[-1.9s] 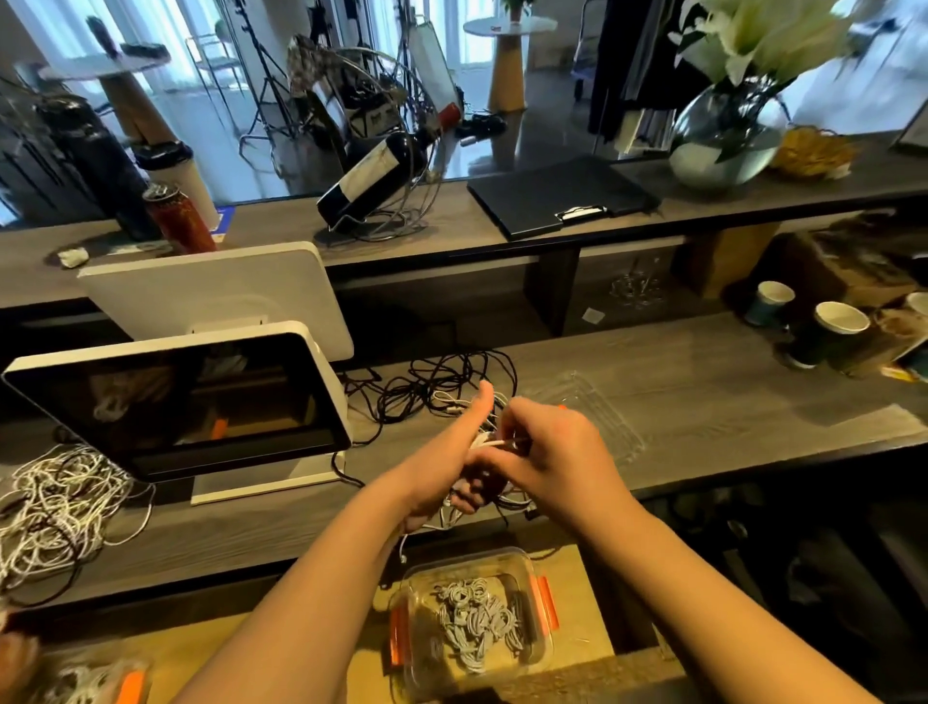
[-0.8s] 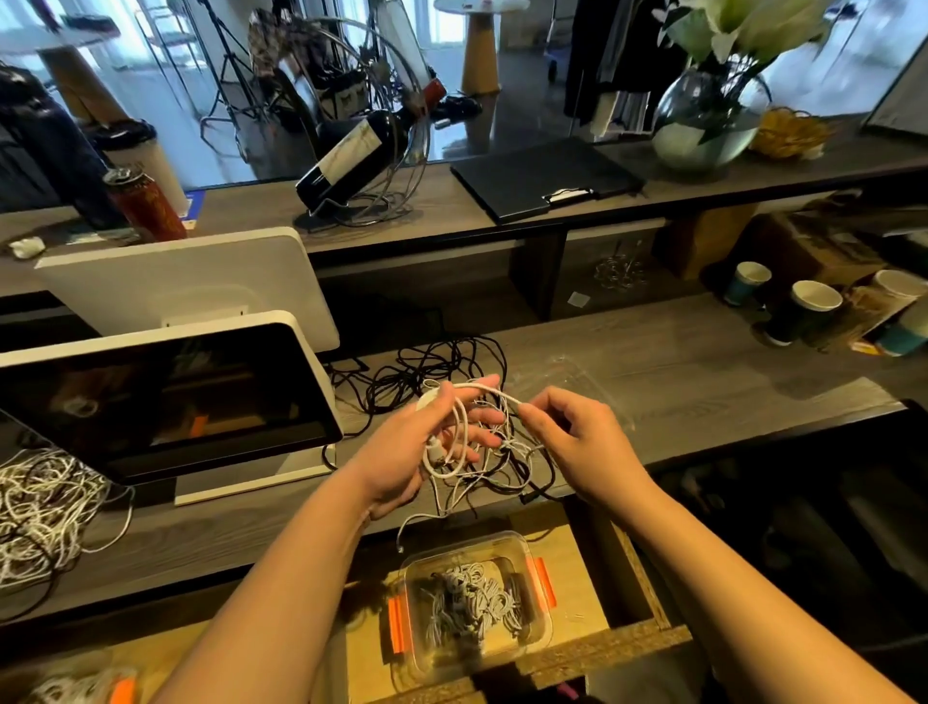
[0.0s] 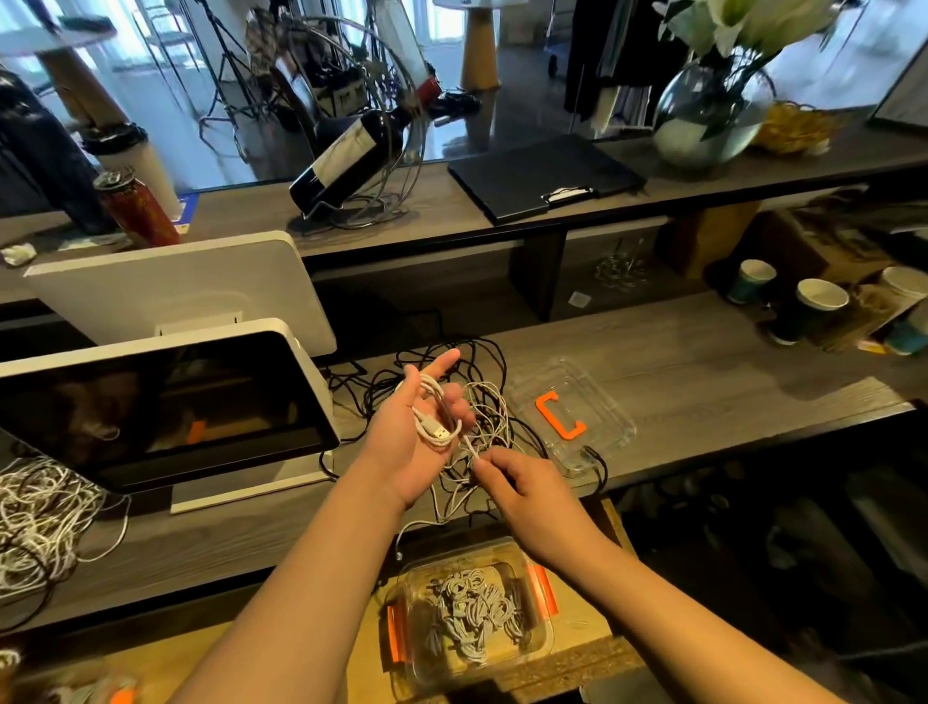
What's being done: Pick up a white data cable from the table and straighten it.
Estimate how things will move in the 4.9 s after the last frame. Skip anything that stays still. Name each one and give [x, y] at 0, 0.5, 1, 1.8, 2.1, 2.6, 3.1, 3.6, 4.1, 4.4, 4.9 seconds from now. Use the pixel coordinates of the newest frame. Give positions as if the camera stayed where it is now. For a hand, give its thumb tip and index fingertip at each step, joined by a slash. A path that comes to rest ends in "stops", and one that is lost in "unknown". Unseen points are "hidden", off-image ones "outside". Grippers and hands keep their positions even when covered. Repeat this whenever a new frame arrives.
white data cable: [435, 412] [422, 436] [437, 435] [446, 438] [454, 414] [411, 386] [424, 448] [463, 455] [465, 416] [446, 423] [448, 412]
left hand: [419, 362]/[466, 356] [397, 347]/[443, 360] [451, 367]/[466, 452] [458, 388]/[493, 400] [433, 362]/[488, 362] [375, 341]/[426, 326] [398, 346]/[441, 361] [480, 394]/[501, 455] [472, 406]/[493, 447] [446, 378]/[490, 372] [443, 352]/[497, 386]
right hand: [473, 460]/[475, 489] [418, 482]/[443, 508] [433, 430]/[443, 430] [488, 401]/[505, 425] [489, 412]/[476, 436] [481, 457]/[484, 485] [444, 501]/[455, 523] [465, 444]/[461, 441] [515, 432]/[502, 428] [519, 417]/[495, 408] [507, 435]/[489, 420]

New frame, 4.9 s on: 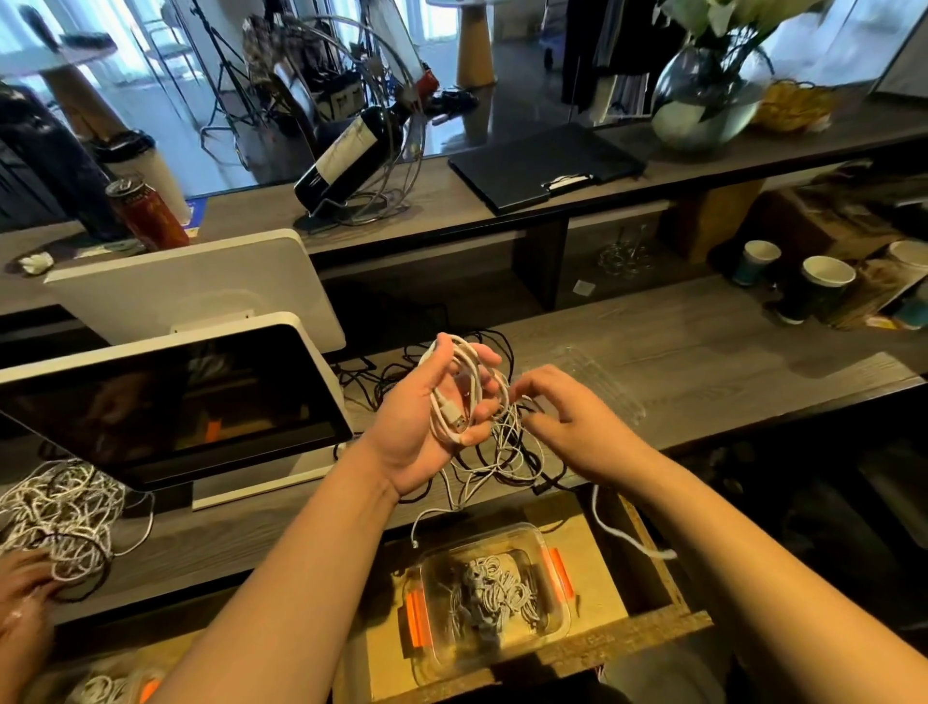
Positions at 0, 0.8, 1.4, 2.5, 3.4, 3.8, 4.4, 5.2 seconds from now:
white data cable: [460, 392] [472, 380] [442, 388] [528, 475] [435, 403] [430, 405] [488, 474] [545, 424]
left hand: [452, 332]/[506, 362] [460, 324]/[523, 340] [415, 328]/[462, 338] [563, 449]/[597, 500] [408, 358]/[458, 347] [403, 361]/[452, 359] [511, 381]/[539, 438] [556, 372]/[574, 393]
right hand: [517, 413]/[500, 399] [519, 391]/[505, 399] [474, 452]/[466, 464] [518, 407]/[537, 401] [471, 419]/[463, 451] [455, 427]/[440, 458] [493, 441]/[491, 455] [569, 375]/[554, 395]

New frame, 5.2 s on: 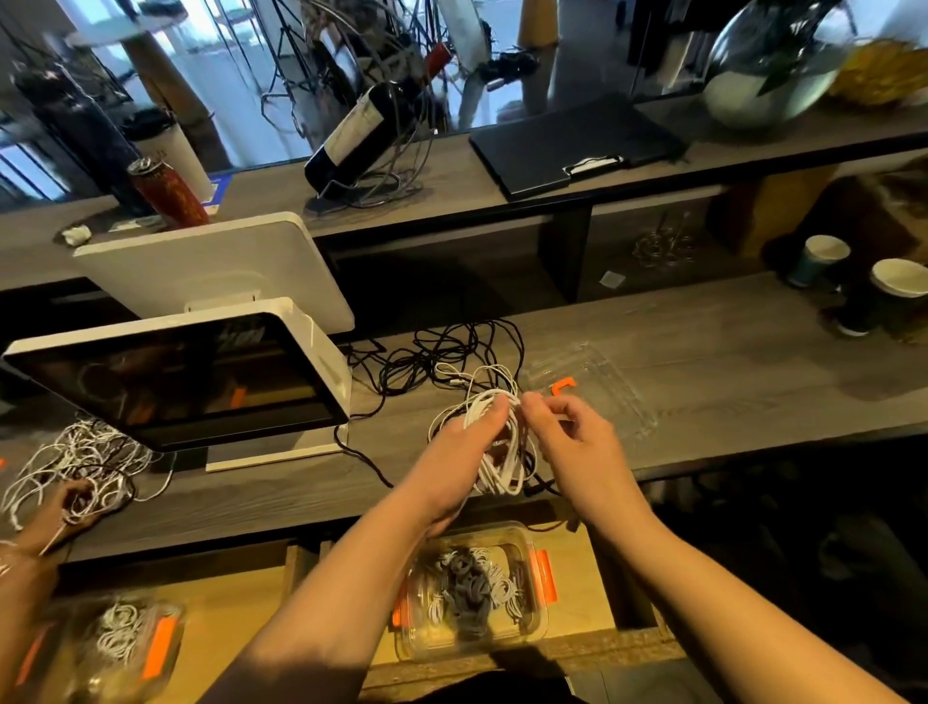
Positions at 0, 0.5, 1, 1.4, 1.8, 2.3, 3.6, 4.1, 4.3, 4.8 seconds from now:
white data cable: [500, 443] [528, 425] [558, 438] [554, 459] [548, 443] [549, 442] [531, 499] [522, 473] [526, 474] [522, 487]
left hand: [514, 390]/[540, 411] [512, 382]/[564, 383] [579, 378]/[571, 425] [558, 403]/[544, 449] [531, 382]/[552, 425] [501, 384]/[513, 441] [515, 457]/[506, 489] [502, 437]/[492, 452] [515, 460]/[524, 476] [511, 486]/[515, 479]
right hand: [528, 395]/[518, 411] [507, 462]/[502, 475] [540, 473]/[555, 484] [552, 474]/[550, 452] [577, 444]/[576, 446] [542, 508]/[525, 502] [492, 446]/[494, 480] [526, 419]/[528, 446] [532, 424]/[538, 449] [509, 450]/[510, 453]

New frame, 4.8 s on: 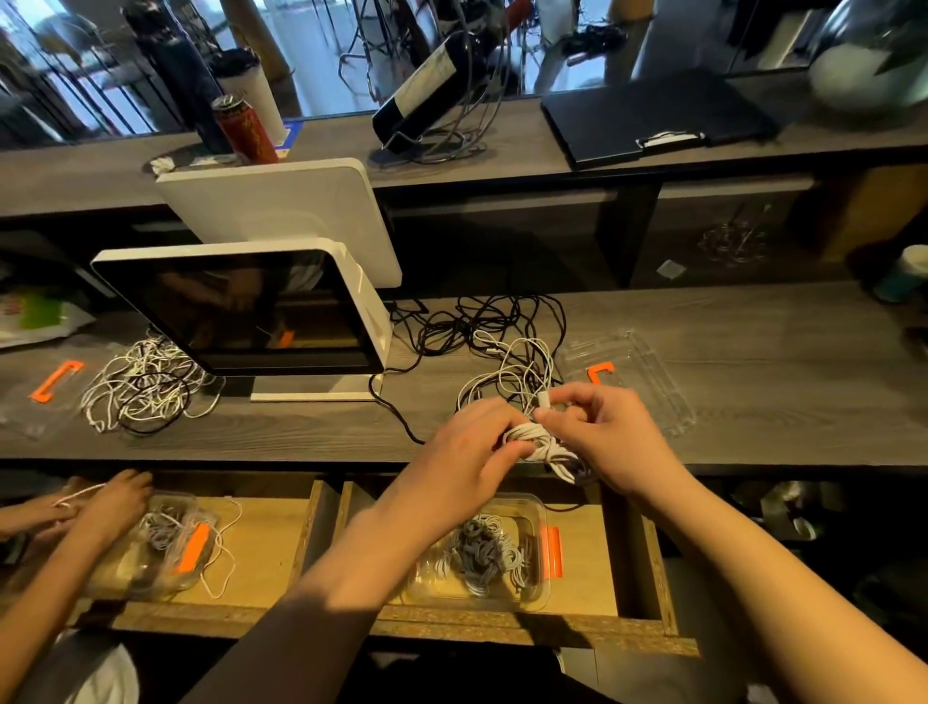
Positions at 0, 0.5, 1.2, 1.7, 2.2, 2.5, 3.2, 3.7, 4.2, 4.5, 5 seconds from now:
white data cable: [544, 446] [530, 429] [531, 405] [555, 409] [538, 431] [537, 436] [541, 451] [546, 435] [536, 428] [499, 446] [476, 521]
left hand: [533, 442]/[537, 437] [516, 422]/[522, 405] [524, 400]/[515, 384] [541, 406]/[542, 397] [527, 419]/[548, 424] [530, 404]/[524, 451] [527, 451]/[532, 472] [531, 435]/[536, 459] [518, 418]/[500, 440] [499, 446]/[502, 429] [468, 522]/[454, 520]
right hand: [536, 408]/[536, 411] [534, 409]/[520, 402] [535, 402]/[533, 391] [563, 408]/[547, 397] [539, 439]/[516, 435] [539, 436]/[527, 434] [546, 457]/[529, 456] [556, 434]/[546, 434] [543, 426]/[510, 422] [518, 440]/[499, 439] [490, 516]/[498, 522]

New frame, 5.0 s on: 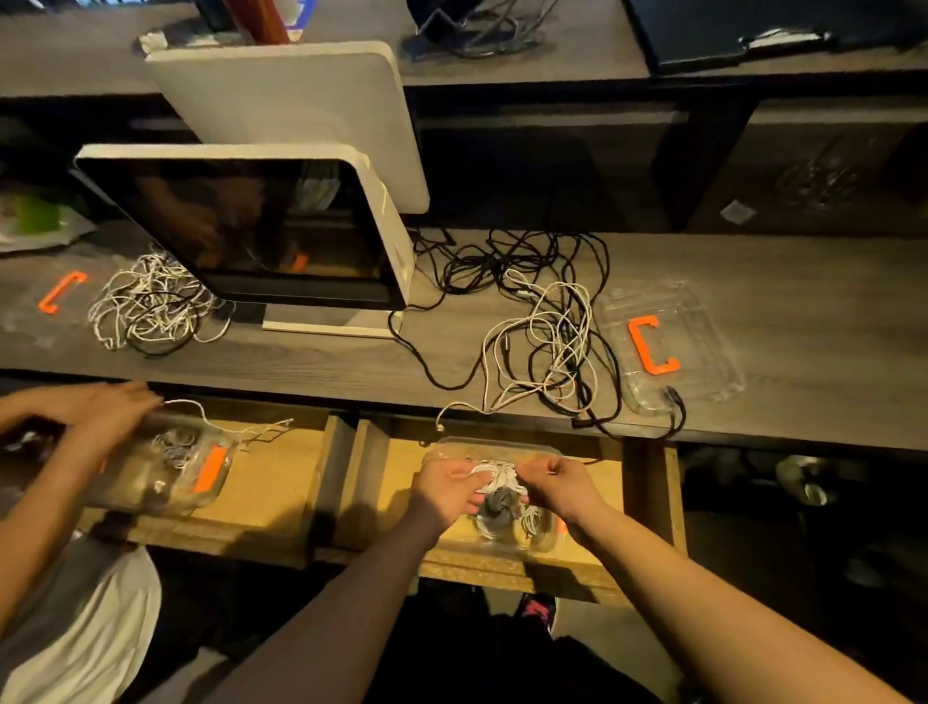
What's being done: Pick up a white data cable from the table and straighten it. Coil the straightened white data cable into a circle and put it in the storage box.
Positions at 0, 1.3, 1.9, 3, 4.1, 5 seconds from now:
white data cable: [500, 478] [471, 454] hidden hidden hidden hidden
white data cable: [544, 345] [511, 305] [545, 271] [619, 254] [624, 193] [631, 253]
left hand: [491, 477]/[474, 471] [503, 351]/[503, 372] [478, 304]/[472, 337] [472, 254]/[484, 290] [444, 226]/[460, 273] [432, 266]/[459, 304]
right hand: [514, 472]/[523, 479] [520, 345]/[527, 354] [651, 245]/[644, 269] [736, 279]/[712, 298] [719, 251]/[699, 277] [753, 241]/[725, 268]

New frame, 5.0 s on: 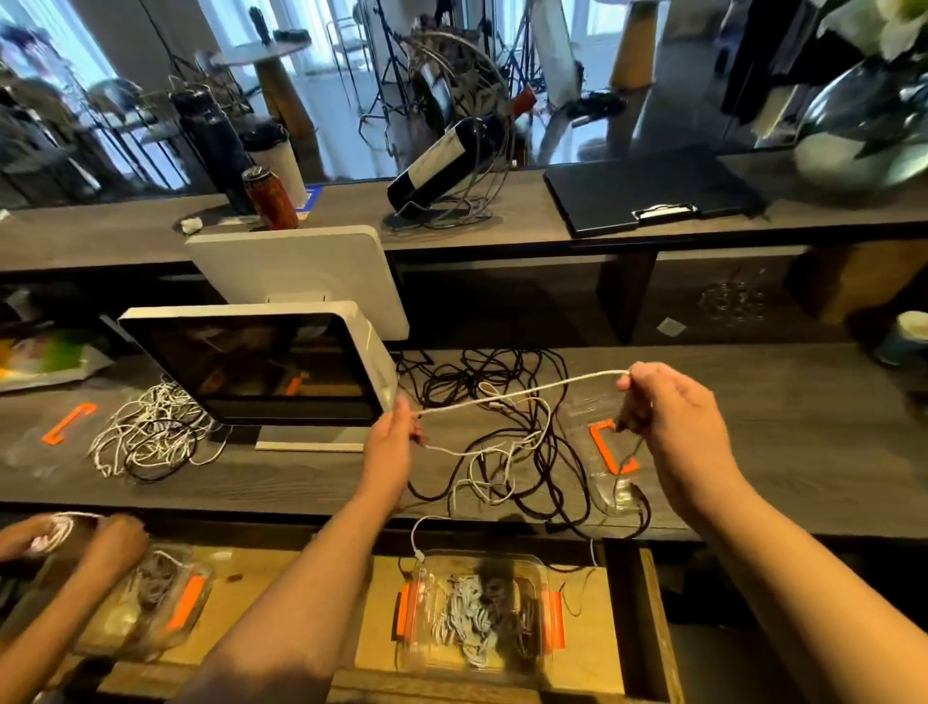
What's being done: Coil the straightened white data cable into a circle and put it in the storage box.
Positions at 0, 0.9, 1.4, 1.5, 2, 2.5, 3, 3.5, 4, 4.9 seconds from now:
white data cable: [519, 392] [533, 367] [540, 422] [542, 413] [521, 368] [525, 426] [501, 435] [506, 453] [491, 436] [511, 451]
left hand: [402, 392]/[426, 421] [464, 363]/[461, 410] [542, 341]/[525, 334] [552, 351]/[542, 359] [445, 390]/[439, 430] [520, 383]/[506, 432] [434, 414]/[427, 454] [497, 410]/[488, 467] [423, 430]/[416, 475] [461, 433]/[462, 481]
right hand: [631, 370]/[611, 390] [615, 337]/[601, 373] [546, 447]/[550, 377] [516, 422]/[506, 409] [582, 407]/[572, 414] [512, 425]/[507, 436] [554, 444]/[552, 433] [503, 452]/[499, 479] [561, 440]/[553, 466] [566, 455]/[554, 484]

